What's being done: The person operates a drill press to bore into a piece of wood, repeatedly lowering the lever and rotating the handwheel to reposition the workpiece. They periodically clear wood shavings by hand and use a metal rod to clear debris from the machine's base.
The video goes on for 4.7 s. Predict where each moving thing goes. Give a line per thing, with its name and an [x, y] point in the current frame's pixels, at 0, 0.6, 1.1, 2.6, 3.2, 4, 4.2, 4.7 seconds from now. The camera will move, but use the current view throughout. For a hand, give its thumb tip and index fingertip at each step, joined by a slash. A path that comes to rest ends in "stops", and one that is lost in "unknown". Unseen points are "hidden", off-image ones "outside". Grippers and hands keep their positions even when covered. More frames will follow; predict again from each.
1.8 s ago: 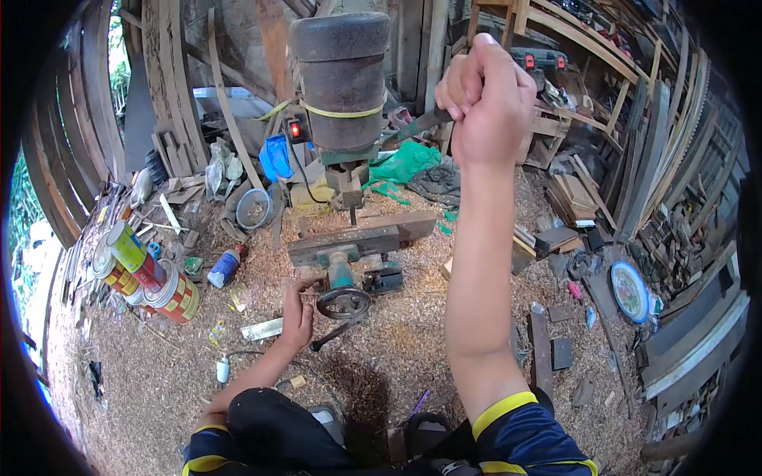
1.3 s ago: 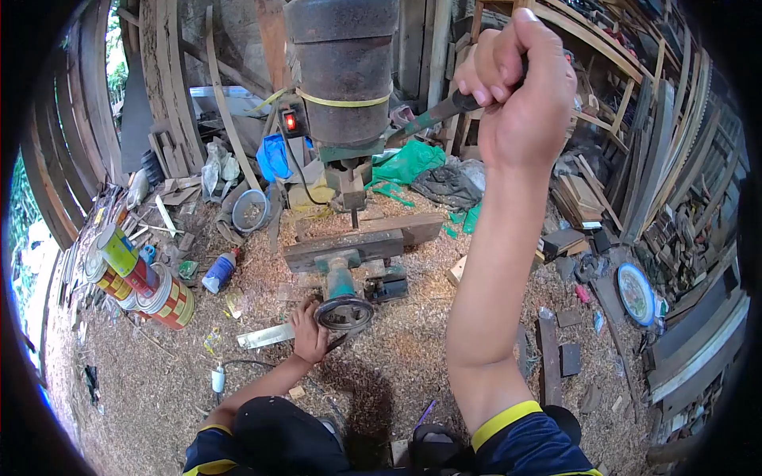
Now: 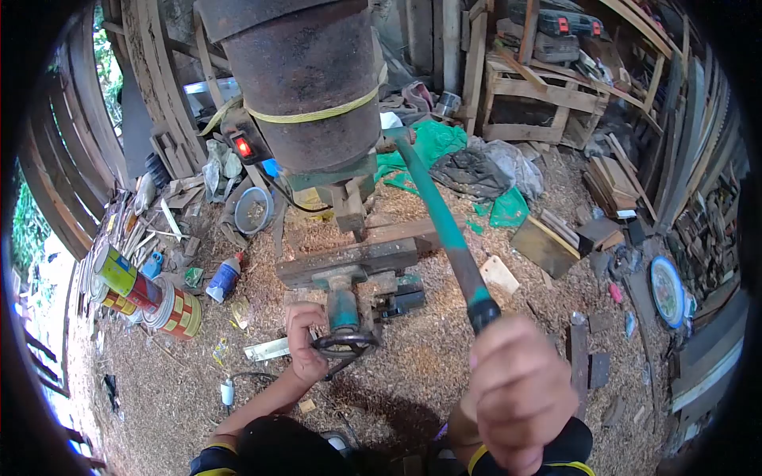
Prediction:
green feed lever with black grip: [448, 232] [455, 254] hidden [495, 80] [448, 222] [445, 268] [463, 218] [498, 144]
left hand: [308, 350]/[320, 322] [320, 333]/[328, 318] [320, 360]/[308, 332] [334, 361]/[331, 349] [315, 349]/[317, 328] [320, 336]/[321, 326] [307, 344]/[313, 329] [319, 348]/[319, 342]
right hand: [531, 457]/[494, 427] [502, 430]/[474, 413] unknown

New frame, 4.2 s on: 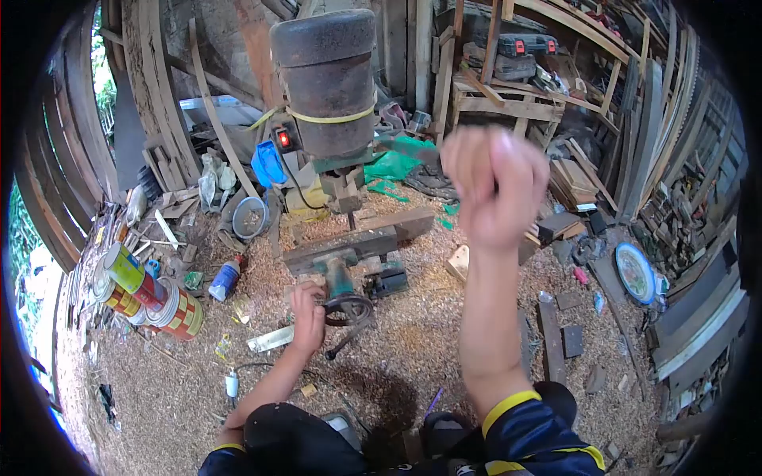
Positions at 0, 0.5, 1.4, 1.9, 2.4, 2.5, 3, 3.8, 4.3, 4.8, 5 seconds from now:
green feed lever with black grip: [423, 154] [428, 136] [439, 103] [439, 105] [442, 159] [441, 162] [416, 214] [435, 165] [424, 116] [408, 117] [406, 115]
left hand: [320, 305]/[321, 298] [321, 324]/[321, 321] [347, 337]/[345, 327] [349, 335]/[349, 328] [310, 306]/[310, 310] [309, 301]/[313, 302] [315, 303]/[321, 298] [310, 309]/[304, 295] [326, 331]/[318, 330] [349, 342]/[338, 324] [353, 345]/[343, 325]
right hand: [498, 139]/[482, 193] [485, 25]/[478, 85] [480, 27]/[452, 58] [491, 28]/[462, 68] [488, 224]/[477, 237] [490, 233]/[475, 247] [455, 323]/[451, 325] [497, 154]/[480, 203] [487, 2]/[472, 55] [495, 7]/[476, 59] [498, 8]/[477, 60]

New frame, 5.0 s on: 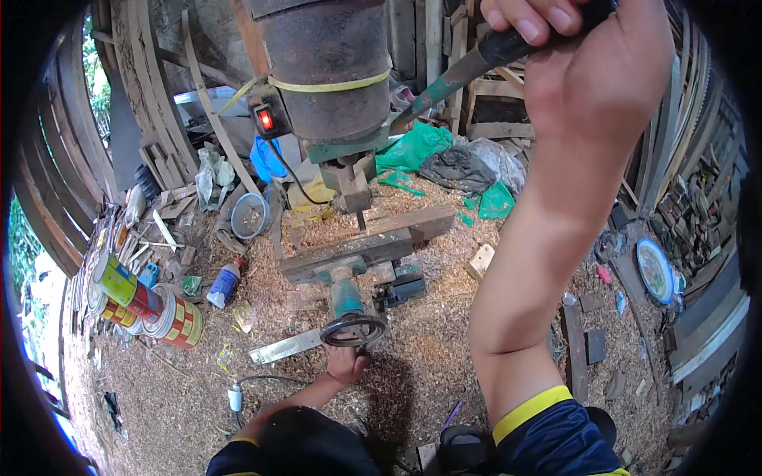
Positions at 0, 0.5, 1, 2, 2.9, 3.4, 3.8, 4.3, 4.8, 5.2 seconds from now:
green feed lever with black grip: [460, 74] [506, 30] [464, 156] [437, 225] outside [405, 17] hidden hidden hidden hidden
dark metal rod handle: [363, 350] [366, 352] [362, 353] [362, 353] [362, 353] [362, 353] [353, 364] [374, 344] [364, 350] [356, 345]
green sliding vise with handwheel: [345, 296] [343, 301] [348, 299] [348, 299] [346, 291] [344, 293] [343, 297] [354, 289] [356, 295] [362, 291]
left hand: [365, 359]/[354, 338] [367, 356]/[357, 338] [298, 332]/[300, 312] [349, 315]/[344, 320] [342, 321]/[339, 320] [333, 328]/[333, 315] [262, 349]/[271, 342] [264, 348]/[279, 348] [241, 344]/[258, 345] [217, 351]/[238, 347]

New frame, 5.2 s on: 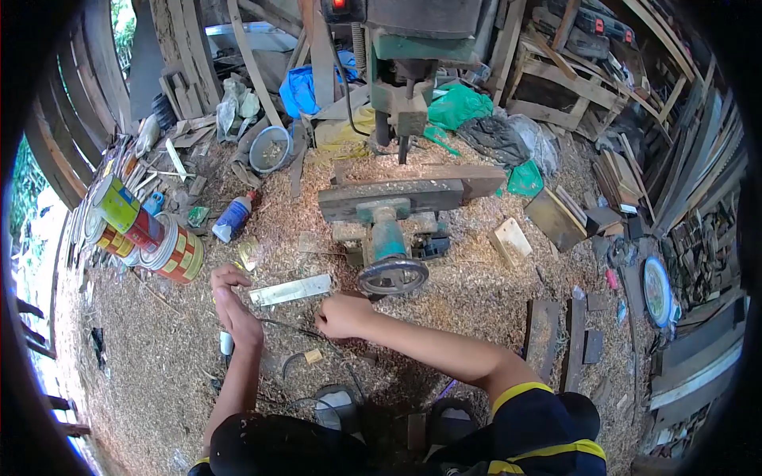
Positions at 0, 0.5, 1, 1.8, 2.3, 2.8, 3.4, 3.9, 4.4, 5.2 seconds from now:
green feed lever with black grip: hidden hidden hidden hidden hidden hidden hidden outside outside [611, 8]
dark metal rod handle: [367, 297] [391, 298] [437, 295] [423, 292] [423, 292] [419, 294] [442, 303] stops
green sliding vise with handwheel: [387, 239] [401, 240] [418, 237] [432, 232] [432, 230] [433, 230] [458, 227] [455, 213] [452, 208] [448, 221]
long brown wooden workpiece: [425, 175] [439, 174] [449, 171] [460, 171] stops
left hand: [220, 286]/[245, 283] [225, 263]/[247, 262] [233, 260]/[255, 260] [276, 270]/[295, 277] [279, 270]/[298, 278] [282, 272]/[300, 279] [444, 256]/[430, 252] [474, 231]/[462, 238] [468, 228]/[456, 239] [470, 230]/[456, 247]
right hand: [321, 320]/[335, 324] [356, 325]/[353, 313] [454, 307]/[451, 301] [440, 288]/[448, 299] [442, 289]/[447, 304] [440, 290]/[445, 305] [565, 178]/[539, 189] unknown

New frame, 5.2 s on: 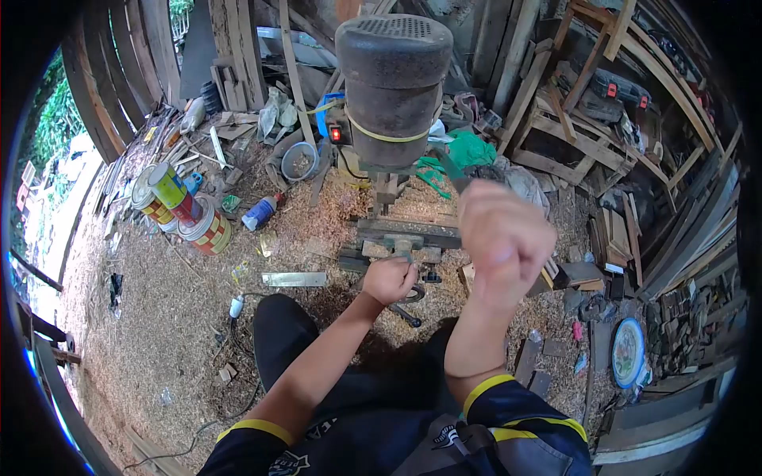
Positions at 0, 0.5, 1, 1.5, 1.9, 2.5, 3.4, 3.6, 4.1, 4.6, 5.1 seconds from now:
green feed lever with black grip: [455, 174] [448, 150] [440, 124] stops
right hand: [484, 244]/[477, 252] [535, 36]/[512, 110] [504, 75]/[514, 59] [421, 319]/[420, 317] [420, 320]/[418, 319] [418, 319]/[417, 318] [445, 273]/[426, 276] [449, 276]/[428, 281] [442, 271]/[424, 280] stops

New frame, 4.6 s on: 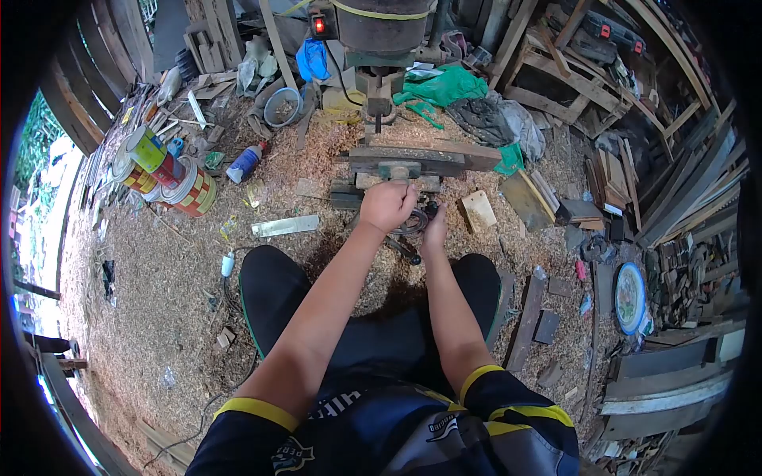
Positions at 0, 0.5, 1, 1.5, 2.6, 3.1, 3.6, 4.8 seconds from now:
green feed lever with black grip: [438, 17] [438, 17] [438, 17] [438, 17] outside outside [455, 57] [448, 108]
left hand: [414, 187]/[404, 199] [414, 186]/[404, 198] [413, 187]/[404, 198] [414, 190]/[403, 198] [416, 203]/[406, 211] [417, 193]/[406, 203] [416, 191]/[407, 202] [408, 189]/[402, 200]

